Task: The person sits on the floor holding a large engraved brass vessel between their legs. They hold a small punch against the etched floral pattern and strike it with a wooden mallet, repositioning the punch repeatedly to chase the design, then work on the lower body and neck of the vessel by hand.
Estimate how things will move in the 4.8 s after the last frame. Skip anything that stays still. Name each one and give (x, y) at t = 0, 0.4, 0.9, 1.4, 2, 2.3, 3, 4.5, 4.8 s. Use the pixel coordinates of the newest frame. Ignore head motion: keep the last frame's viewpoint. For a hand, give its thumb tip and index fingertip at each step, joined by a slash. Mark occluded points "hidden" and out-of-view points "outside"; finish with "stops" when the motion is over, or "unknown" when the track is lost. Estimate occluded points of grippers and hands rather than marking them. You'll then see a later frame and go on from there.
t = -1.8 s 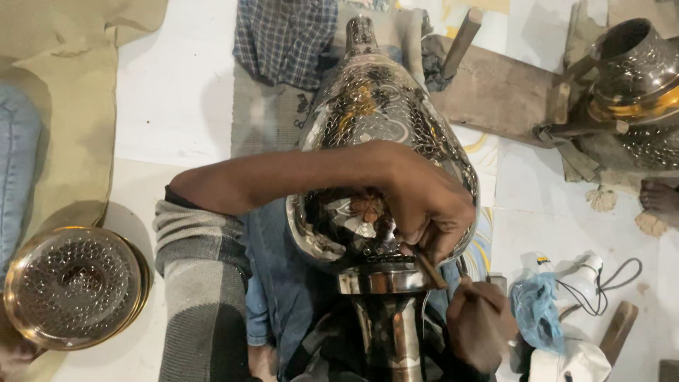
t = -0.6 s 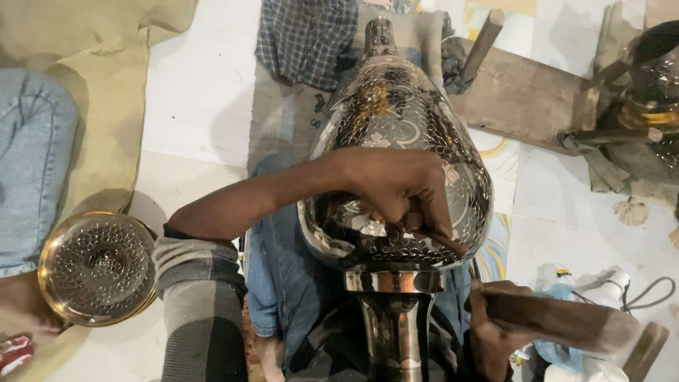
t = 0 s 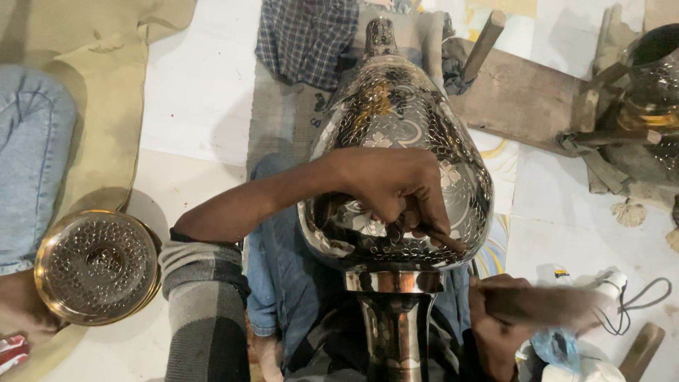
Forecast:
wooden mallet stick: (546, 308) (538, 309) (495, 279) (530, 255) (574, 254) (570, 215) (560, 213) (532, 217) (537, 221)
small metal punch: (442, 239) (440, 237) (412, 224) (251, 183) hidden hidden hidden hidden hidden
left hand: (400, 217)/(449, 242) (398, 219)/(449, 237) (391, 209)/(431, 216) (262, 182)/(258, 171) (320, 117)/(334, 121) (338, 127)/(354, 132) (331, 120)/(352, 126) (314, 108)/(338, 117) (324, 95)/(349, 114)
right hand: (476, 286)/(492, 286) (478, 291)/(488, 288) (474, 288)/(487, 286) (483, 273)/(489, 264) (589, 218)/(575, 173) (548, 165)/(528, 133) (537, 168)/(519, 137) (520, 183)/(490, 164) (524, 185)/(502, 159)

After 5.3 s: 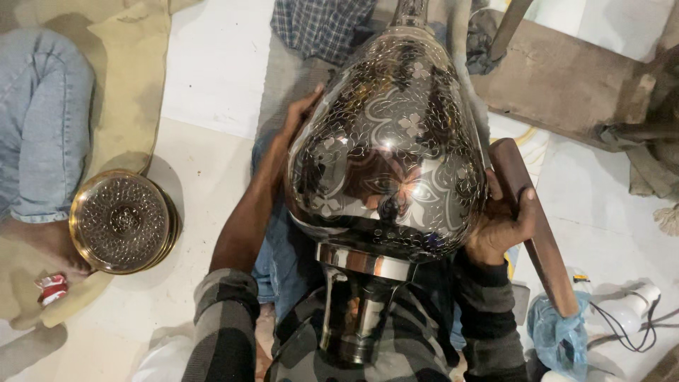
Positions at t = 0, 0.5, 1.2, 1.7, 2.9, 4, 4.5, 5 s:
wooden mallet stick: (534, 226) (576, 288) (475, 267) (444, 194) (485, 218) (470, 203) (451, 164) (506, 150)
small metal punch: hidden (252, 158) (384, 198) (385, 202) (413, 222) (395, 177) (401, 185) (401, 193)
left hand: (324, 73)/(349, 96) (261, 154)/(267, 157) (369, 205)/(377, 182) (363, 209)/(385, 183) (386, 231)/(409, 213) (372, 180)/(403, 166) (371, 193)/(414, 172) (370, 193)/(413, 182)
right hand: (532, 191)/(508, 167) (523, 274)/(522, 266) (428, 287)/(440, 298) (450, 267)/(468, 261) (487, 283)/(505, 257) (450, 277)/(466, 264) (506, 242)/(518, 213) (500, 250)/(516, 225)

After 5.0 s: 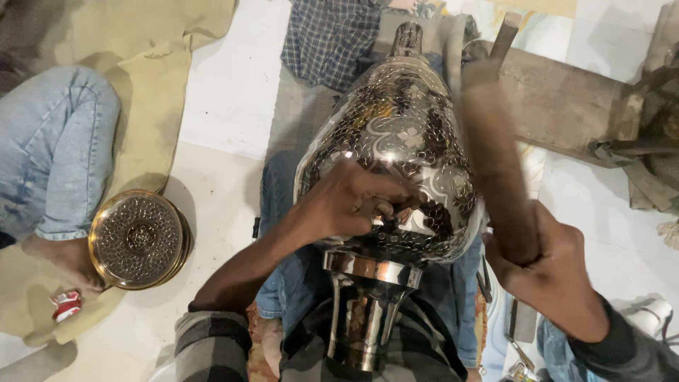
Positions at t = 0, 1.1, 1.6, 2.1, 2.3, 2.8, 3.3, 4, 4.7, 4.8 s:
wooden mallet stick: (499, 164) (389, 169) (369, 103) (368, 171) (377, 182) (406, 172) (499, 214) (509, 156) (518, 214) (472, 208)
small metal punch: (403, 205) (382, 199) (380, 209) (379, 210) (380, 212) (376, 200) (401, 182) (420, 195) (425, 218) (418, 219)
left hand: (375, 205)/(414, 195) (355, 209)/(381, 192) (363, 228)/(379, 196) (352, 218)/(378, 201) (354, 218)/(378, 201) (362, 199)/(377, 193) (375, 189)/(408, 169) (382, 206)/(422, 195) (380, 214)/(433, 210) (389, 217)/(435, 218)
right hand: (498, 257)/(512, 233) (486, 213)/(489, 183) (470, 215)/(480, 171) (482, 231)/(489, 192) (485, 231)/(486, 193) (476, 238)/(486, 208) (449, 277)/(462, 267) (490, 241)/(502, 226) (473, 255)/(490, 252) (472, 269)/(488, 261)

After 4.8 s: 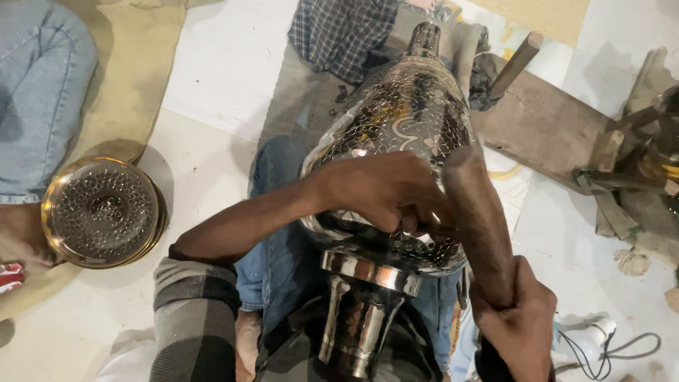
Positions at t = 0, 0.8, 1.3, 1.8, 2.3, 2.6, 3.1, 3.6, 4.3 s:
wooden mallet stick: (480, 223) (496, 263) (482, 254) (555, 197) (553, 219) (489, 218) (536, 238) (546, 216) (455, 163)
small metal punch: (437, 230) (445, 207) (458, 197) (459, 194) (457, 213) (452, 220) (448, 221) (444, 211) (422, 194)
left hand: (406, 224)/(455, 232) (424, 214)/(469, 207) (422, 197)/(474, 195) (424, 195)/(469, 190) (416, 198)/(467, 208) (415, 206)/(471, 219) (410, 206)/(452, 220) (405, 208)/(453, 212) (400, 198)/(435, 184)
right hand: (473, 282)/(490, 277) (443, 300)/(460, 294) (430, 304)/(446, 292) (497, 269)/(512, 258) (492, 258)/(508, 261) (477, 270)/(499, 285) (475, 275)/(494, 274) (489, 255)/(513, 276) (513, 245)/(521, 217)

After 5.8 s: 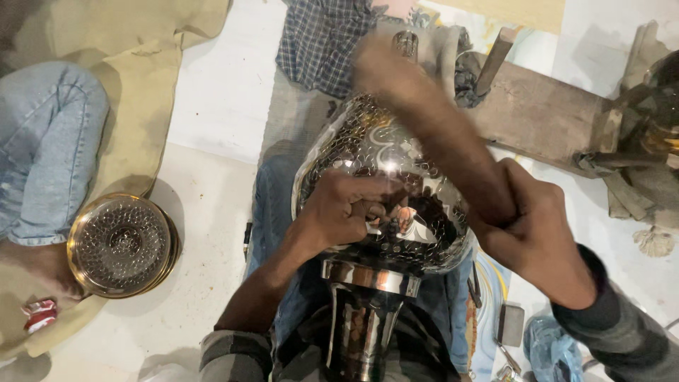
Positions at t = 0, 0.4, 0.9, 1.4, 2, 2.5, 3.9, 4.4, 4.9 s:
wooden mallet stick: (437, 127) (457, 173) (503, 259) (501, 236) (549, 192) (507, 77) (505, 239) (545, 265) (577, 220)
small metal punch: (393, 198) (403, 214) (416, 171) (448, 188) (430, 170) (413, 158) (457, 199) (460, 210) (459, 200)
left hand: (364, 204)/(399, 190) (367, 207)/(407, 205) (405, 190)/(425, 164) (418, 193)/(464, 175) (418, 190)/(442, 157) (398, 178)/(415, 151) (426, 204)/(461, 213) (426, 208)/(455, 227) (423, 199)/(464, 206)
right hand: (477, 218)/(489, 188) (480, 243)/(492, 221) (450, 303)/(462, 290) (447, 293)/(463, 277) (487, 270)/(503, 248) (507, 192)/(520, 172) (454, 296)/(472, 286) (459, 304)/(480, 293) (487, 274)/(500, 267)

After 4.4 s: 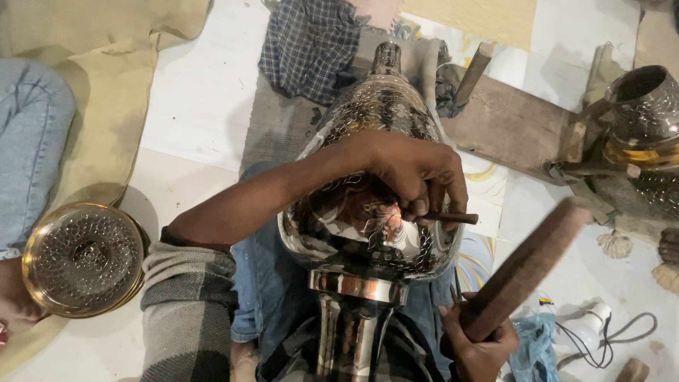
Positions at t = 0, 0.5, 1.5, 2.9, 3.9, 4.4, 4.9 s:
wooden mallet stick: (525, 270) (555, 227) (400, 134) (507, 212) (490, 212) (566, 283) (475, 275)
small metal punch: (450, 218) (449, 208) (387, 177) (444, 206) (437, 217) (431, 228) (419, 241)
left hand: (417, 216)/(445, 235) (413, 207)/(453, 214) (384, 190)/(392, 170) (412, 206)/(457, 202) (401, 208)/(451, 219) (396, 221)/(433, 239) (395, 231)/(422, 256)
right hand: (446, 310)/(465, 298) (472, 280)/(485, 273) (498, 174)/(490, 139) (478, 268)/(490, 268) (461, 276)/(471, 266) (466, 281)/(480, 287) (445, 297)/(463, 293)

